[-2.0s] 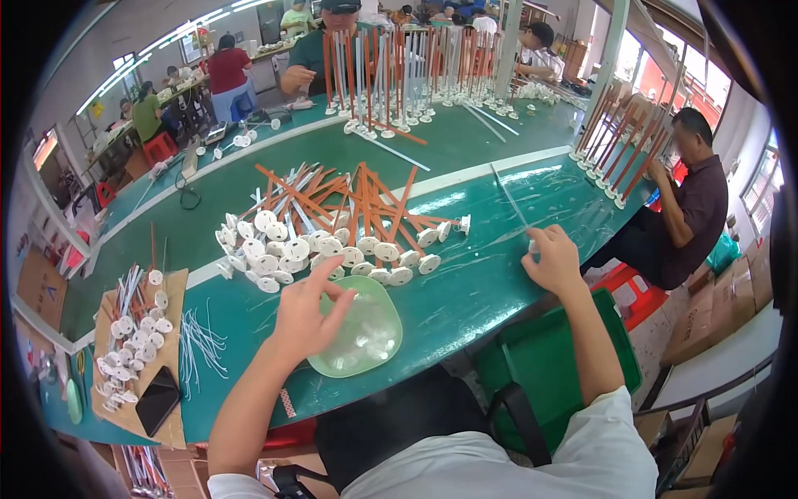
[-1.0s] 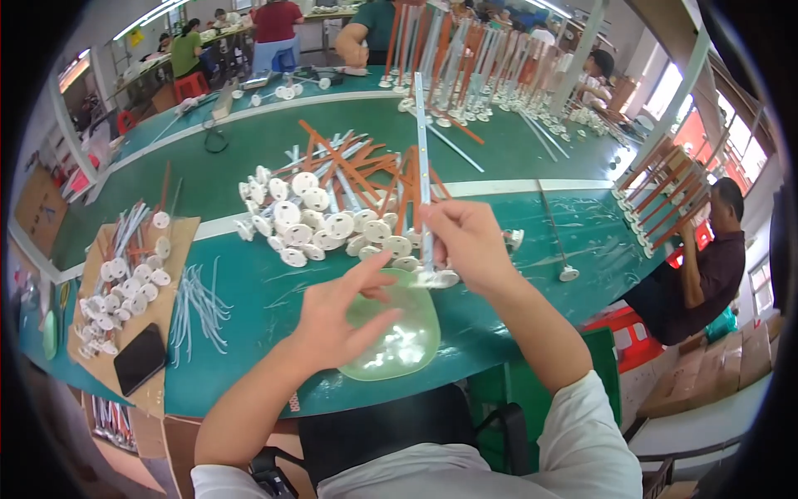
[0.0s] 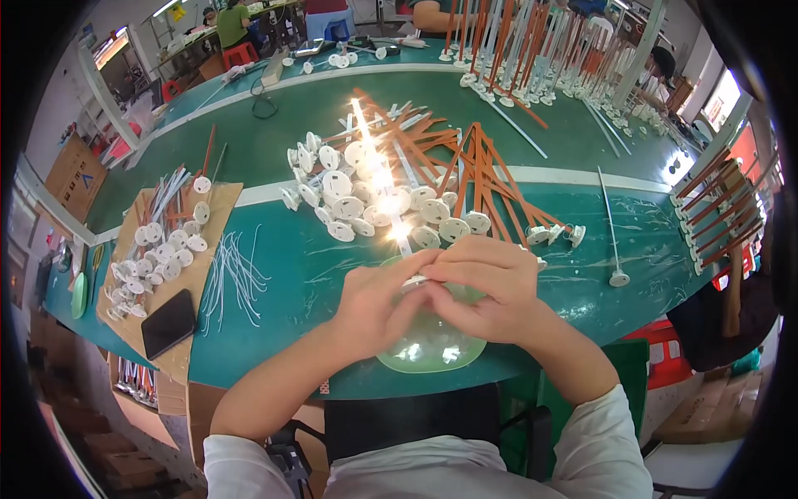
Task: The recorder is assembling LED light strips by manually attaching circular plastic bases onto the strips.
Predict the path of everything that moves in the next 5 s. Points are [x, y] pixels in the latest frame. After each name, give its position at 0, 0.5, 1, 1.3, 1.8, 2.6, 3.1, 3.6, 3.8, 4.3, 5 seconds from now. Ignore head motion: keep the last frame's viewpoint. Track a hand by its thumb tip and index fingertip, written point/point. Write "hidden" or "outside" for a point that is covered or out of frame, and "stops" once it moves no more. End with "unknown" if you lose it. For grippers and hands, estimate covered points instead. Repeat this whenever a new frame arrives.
LED strip with round white base: [384, 190] [337, 180] [336, 191] [332, 194] [336, 198] [325, 243] [359, 223] [416, 194] [606, 165] [605, 203] [605, 203]
LED strip with round white base: hidden hidden hidden hidden hidden hidden hidden hidden hidden [511, 202] [338, 180]
left hand: [426, 288]/[436, 249] [399, 245]/[409, 223] [405, 260]/[404, 228] [415, 274]/[398, 226] [405, 265]/[396, 235] [413, 290]/[420, 228] [414, 292]/[423, 236] [431, 309]/[448, 264] [428, 291]/[435, 246] [417, 270]/[414, 265] [417, 270]/[426, 237]
right hand: [432, 283]/[432, 267] [425, 345]/[416, 332] [436, 259]/[430, 260] [431, 258]/[422, 255] [434, 263]/[432, 255] [433, 288]/[434, 271] [436, 302]/[445, 269] [463, 302]/[474, 286] [620, 240]/[637, 226] [534, 210]/[542, 202] [441, 227]/[442, 207]

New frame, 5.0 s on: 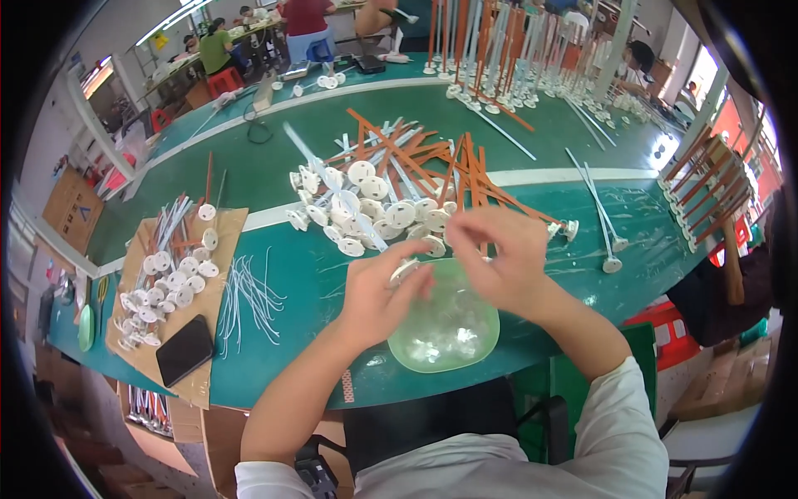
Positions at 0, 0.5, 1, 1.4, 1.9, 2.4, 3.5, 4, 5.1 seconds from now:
LED strip with round white base: [345, 200] [363, 220] [364, 221] [338, 223] [354, 214] [353, 206] [337, 190] [318, 195] [334, 266]
left hand: [427, 277]/[432, 246] [427, 299]/[432, 286] [424, 281]/[425, 266] [404, 250]/[406, 254] [420, 274]/[419, 268] [417, 272]/[418, 272] [405, 276]/[409, 279] [425, 293]/[419, 282] [339, 291]/[411, 272]
right hand: [446, 235]/[445, 217] [434, 290]/[433, 277] [430, 275]/[433, 266] [438, 330]/[427, 321] [442, 285]/[440, 285] [440, 286]/[434, 278] [441, 274]/[434, 262] [441, 284]/[440, 279] [433, 309]/[427, 283]

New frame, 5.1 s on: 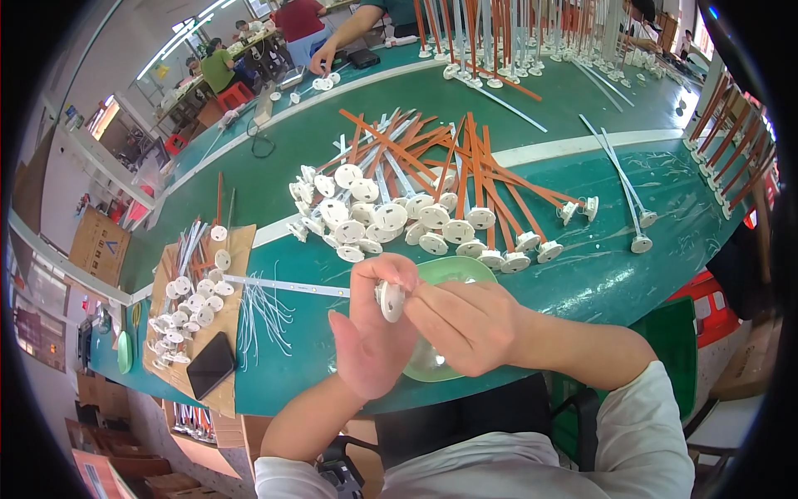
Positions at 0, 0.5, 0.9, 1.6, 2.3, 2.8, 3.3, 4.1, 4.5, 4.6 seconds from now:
LED strip with round white base: [309, 288] [314, 280] [319, 286] [333, 289] [443, 196] [596, 213] [573, 190] [631, 184] [656, 181] [656, 181]
left hand: [314, 314]/[397, 284] [293, 316]/[392, 292] [319, 320]/[401, 280] [310, 310]/[406, 276] [472, 352]/[444, 239] [542, 387]/[564, 337] outside [397, 262]/[390, 275] [416, 275]/[403, 263] [421, 276]/[402, 252]
right hand: [431, 318]/[415, 294] [423, 322]/[411, 303] [433, 317]/[416, 302] [425, 315]/[412, 298] [461, 329]/[457, 307] [607, 245]/[614, 232] [607, 235]/[624, 215] [612, 151]/[628, 157] [444, 141]/[460, 145] [448, 131]/[461, 141]

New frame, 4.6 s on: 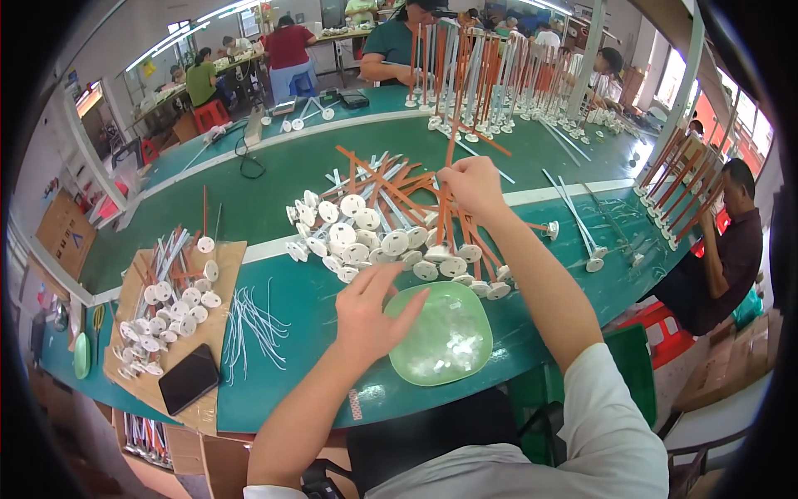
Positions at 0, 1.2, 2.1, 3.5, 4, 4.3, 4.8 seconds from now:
LED strip with round white base: [446, 187] [368, 228] [300, 235] [335, 264] [318, 263] [330, 266] [321, 264]
left hand: [416, 292]/[404, 270] [404, 307]/[420, 280] [389, 288]/[380, 249] [404, 301]/[396, 259] [392, 292]/[382, 254] [406, 305]/[393, 261] [401, 304]/[391, 260]
right hand: [439, 176]/[447, 185] [429, 294]/[423, 287] [450, 339]/[440, 335] [430, 293]/[431, 283] [429, 294]/[432, 286] [429, 296]/[435, 290] [429, 299]/[425, 289]

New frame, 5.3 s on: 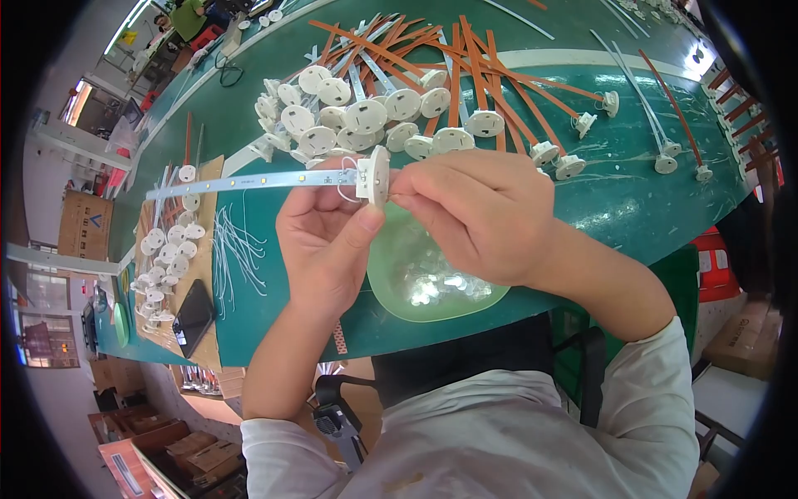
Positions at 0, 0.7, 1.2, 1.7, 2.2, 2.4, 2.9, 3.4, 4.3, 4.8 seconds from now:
LED strip with round white base: [267, 181] [267, 180] [251, 187] [645, 69] [649, 92] stops
LED strip with round white base: hidden hidden hidden hidden [466, 81] [483, 51] [337, 67] [335, 107] [248, 151] [243, 160]
left hand: [375, 218]/[347, 154] [365, 211]/[346, 158] [356, 205]/[356, 185] [371, 174]/[357, 207] [399, 192]/[382, 215] [401, 190]/[385, 212] [387, 204]/[421, 171] [368, 202]/[407, 174] [341, 189]/[348, 141] [336, 201]/[343, 148]
right hand: [407, 196]/[404, 185] [404, 192]/[397, 180] [389, 230]/[367, 192] [681, 136]/[693, 124] [468, 83]/[501, 83] [488, 82]/[505, 79] [385, 109]/[380, 110] [415, 192]/[396, 178] [461, 281]/[456, 272] [409, 200]/[402, 195]

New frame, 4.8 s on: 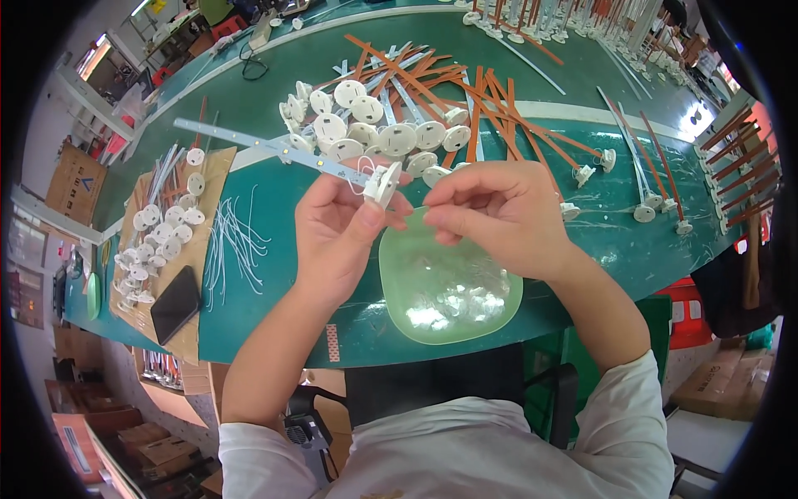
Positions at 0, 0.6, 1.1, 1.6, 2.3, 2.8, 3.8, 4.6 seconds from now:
LED strip with round white base: [282, 150] [287, 179] [295, 182] [302, 174] [298, 219] [304, 190] [647, 142] [647, 142]
LED strip with round white base: [544, 141] [544, 141] [544, 141] [544, 141] [544, 141] [544, 141] [555, 135] [359, 98]
left hand: [374, 207]/[380, 161] [410, 223]/[395, 168] [397, 230]/[392, 168] [386, 227]/[391, 172] [393, 243]/[365, 207] [383, 245]/[370, 203] [399, 191]/[390, 199] [400, 213]/[426, 184]
right hand: [434, 220]/[428, 214] [432, 217]/[437, 205] [434, 221]/[439, 208] [433, 224]/[425, 214] [427, 234]/[429, 221] [420, 242]/[401, 209] [577, 151]/[578, 149] [434, 175]/[437, 141]

